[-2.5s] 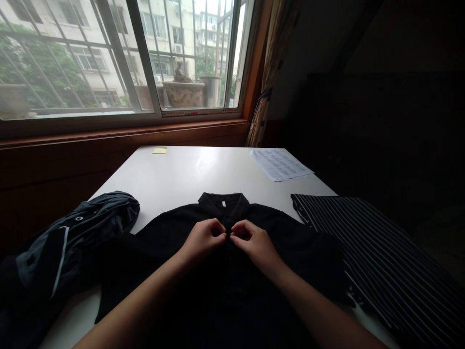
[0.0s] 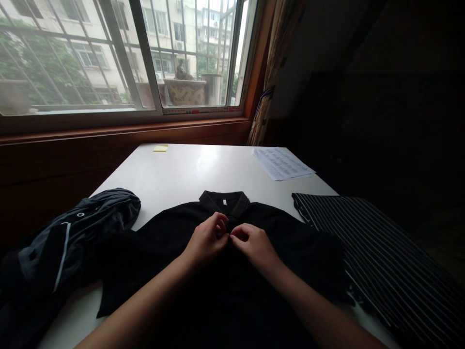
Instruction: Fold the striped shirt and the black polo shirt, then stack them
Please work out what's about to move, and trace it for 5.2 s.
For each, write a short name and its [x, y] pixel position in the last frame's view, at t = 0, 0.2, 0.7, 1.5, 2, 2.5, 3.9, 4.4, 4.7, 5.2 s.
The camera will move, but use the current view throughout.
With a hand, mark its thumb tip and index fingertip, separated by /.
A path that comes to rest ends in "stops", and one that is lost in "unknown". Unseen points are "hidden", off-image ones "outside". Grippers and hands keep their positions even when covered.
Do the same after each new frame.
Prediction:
left hand: [226, 236]/[229, 224] [226, 236]/[229, 225] [225, 236]/[228, 228] [224, 234]/[221, 232] [224, 234]/[229, 227] [226, 232]/[227, 219] [225, 233]/[223, 220] stops

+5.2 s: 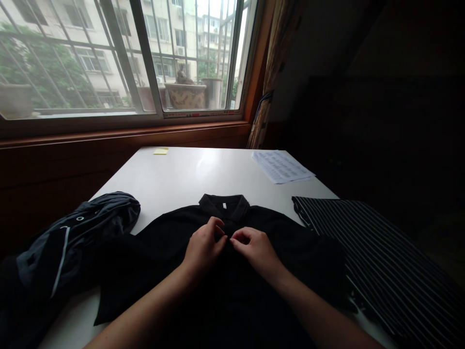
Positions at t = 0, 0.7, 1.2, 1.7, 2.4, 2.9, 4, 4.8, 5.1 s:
left hand: [224, 238]/[224, 227] [225, 238]/[226, 228] [224, 238]/[225, 228] [223, 239]/[225, 229] [225, 239]/[229, 239] [225, 239]/[228, 238] [221, 238]/[227, 239] [218, 234]/[226, 228] [218, 234]/[226, 228]
right hand: [233, 239]/[232, 242] [234, 239]/[232, 240] [234, 238]/[232, 240] [234, 239]/[232, 242] [242, 232]/[239, 231] [239, 237]/[236, 237] [242, 241]/[235, 241] [237, 261]/[230, 259] [236, 261]/[234, 264]

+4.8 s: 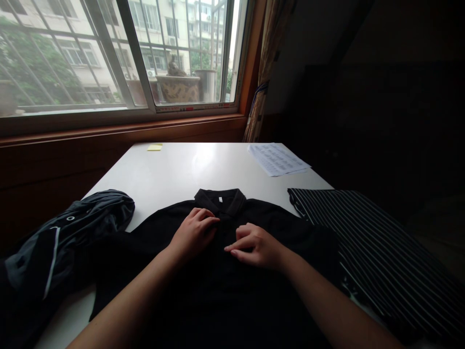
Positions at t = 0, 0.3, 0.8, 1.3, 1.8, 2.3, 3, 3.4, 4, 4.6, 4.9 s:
left hand: [214, 228]/[222, 222] [214, 228]/[222, 222] [213, 228]/[222, 222] [213, 228]/[222, 222] [213, 229]/[222, 221] [216, 232]/[226, 218] [215, 237]/[234, 227] [215, 235]/[233, 226] [213, 221]/[225, 212] [216, 207]/[218, 204] [214, 215]/[218, 213]
right hand: [233, 254]/[226, 252] [232, 254]/[230, 257] [233, 257]/[228, 257] [231, 250]/[224, 245] [233, 240]/[224, 233] [236, 234]/[228, 227] [244, 219]/[238, 216] [245, 220]/[240, 218] [245, 222]/[239, 219] [247, 219]/[240, 217] [247, 218]/[239, 217]

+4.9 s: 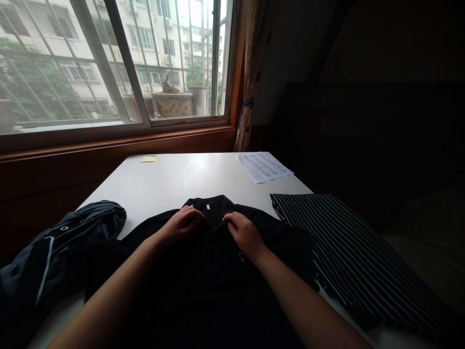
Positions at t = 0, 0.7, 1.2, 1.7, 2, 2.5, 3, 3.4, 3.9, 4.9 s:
black polo shirt: [208, 277] [202, 276] [201, 277] [202, 267] stops
right hand: [230, 223]/[223, 222] [228, 221]/[220, 222] [216, 214]/[208, 216] [215, 217]/[211, 217] [216, 218]/[216, 212] [212, 220]/[212, 212] stops

